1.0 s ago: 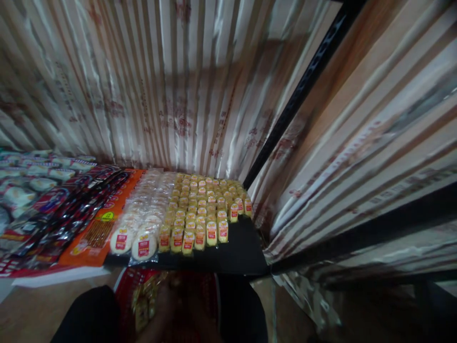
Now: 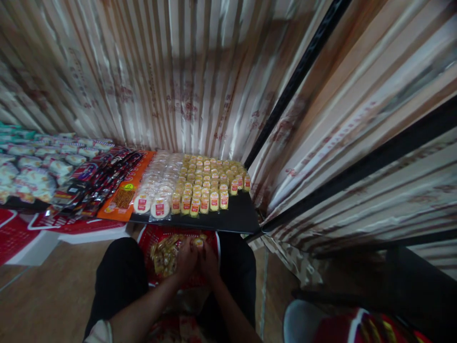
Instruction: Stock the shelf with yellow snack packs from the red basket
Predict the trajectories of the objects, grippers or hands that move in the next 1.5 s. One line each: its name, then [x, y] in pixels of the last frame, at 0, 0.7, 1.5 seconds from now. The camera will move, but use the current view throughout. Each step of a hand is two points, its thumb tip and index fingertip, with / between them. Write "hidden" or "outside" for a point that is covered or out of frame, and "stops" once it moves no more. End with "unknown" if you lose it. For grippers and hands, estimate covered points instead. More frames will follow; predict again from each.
yellow snack pack with red label: [198, 244] [223, 237] [241, 209]
left hand: [193, 245]/[196, 241] [218, 238]/[219, 226] [238, 216]/[239, 212]
right hand: [200, 247]/[198, 241] [222, 243]/[222, 235] [240, 214]/[241, 208]

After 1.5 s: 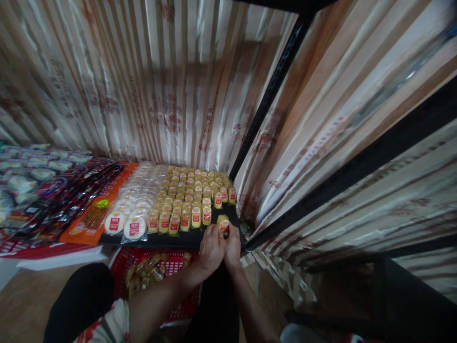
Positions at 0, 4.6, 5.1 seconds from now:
yellow snack pack with red label: [223, 224] hidden [215, 205]

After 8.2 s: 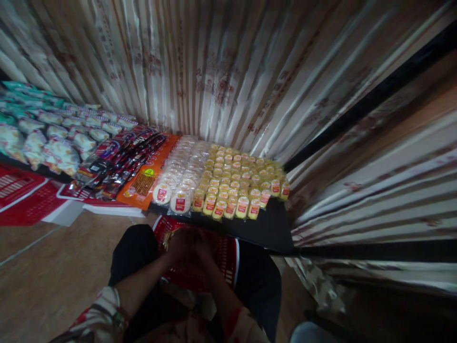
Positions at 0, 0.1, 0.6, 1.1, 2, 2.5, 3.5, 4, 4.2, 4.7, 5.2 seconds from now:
yellow snack pack with red label: hidden hidden [198, 238] [207, 248] [254, 246] [273, 227] [271, 211] [269, 208] stops
right hand: [196, 237]/[192, 228] [198, 240]/[195, 228] [208, 243]/[204, 231] [206, 253]/[208, 242] [249, 251]/[250, 244] [269, 233]/[268, 228] [269, 220]/[267, 212] [266, 218]/[267, 213] [266, 217]/[265, 214] stops

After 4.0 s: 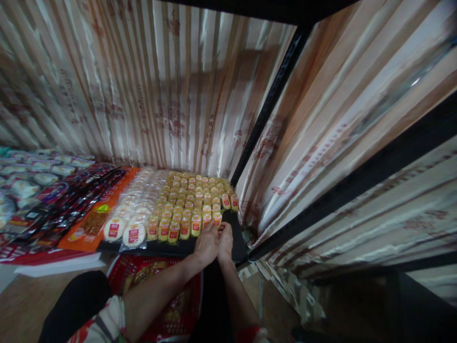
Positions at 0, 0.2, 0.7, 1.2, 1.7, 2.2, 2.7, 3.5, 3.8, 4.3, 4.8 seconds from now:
left hand: [215, 236]/[217, 226] [215, 234]/[217, 226] [214, 238]/[219, 227] [211, 238]/[217, 227] [211, 240]/[220, 226] [210, 236]/[212, 220] [212, 234]/[212, 218] [207, 250]/[203, 232] [208, 249]/[202, 229] [204, 255]/[203, 236] [194, 252]/[194, 234]
right hand: [218, 230]/[219, 226] [218, 230]/[218, 227] [218, 228]/[219, 222] [217, 226]/[217, 224] [226, 221]/[224, 217] [225, 208]/[217, 206] [222, 208]/[216, 205] stops

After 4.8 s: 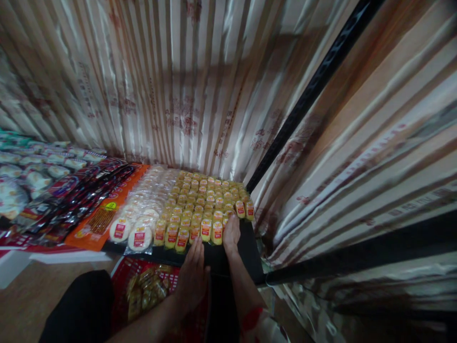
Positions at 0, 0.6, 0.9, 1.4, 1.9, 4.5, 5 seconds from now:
left hand: [204, 265]/[204, 245] [219, 248]/[223, 231] [219, 245]/[222, 228] [220, 245]/[221, 226] [193, 251]/[199, 233] unknown
right hand: [235, 217]/[230, 212] [234, 217]/[231, 211] [234, 215]/[230, 210] [235, 215]/[233, 210] [227, 220]/[241, 214] unknown

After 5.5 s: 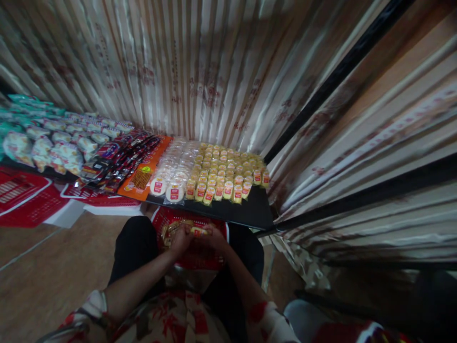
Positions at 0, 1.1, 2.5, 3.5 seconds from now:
yellow snack pack with red label: [199, 231] [222, 217] [229, 199] [229, 197]
left hand: [189, 233]/[189, 230] [218, 224]/[219, 221] [223, 213]/[226, 202] [225, 212]/[227, 202]
right hand: [199, 234]/[200, 232] [222, 224]/[224, 217] [233, 204]/[232, 197] [232, 207]/[229, 201]

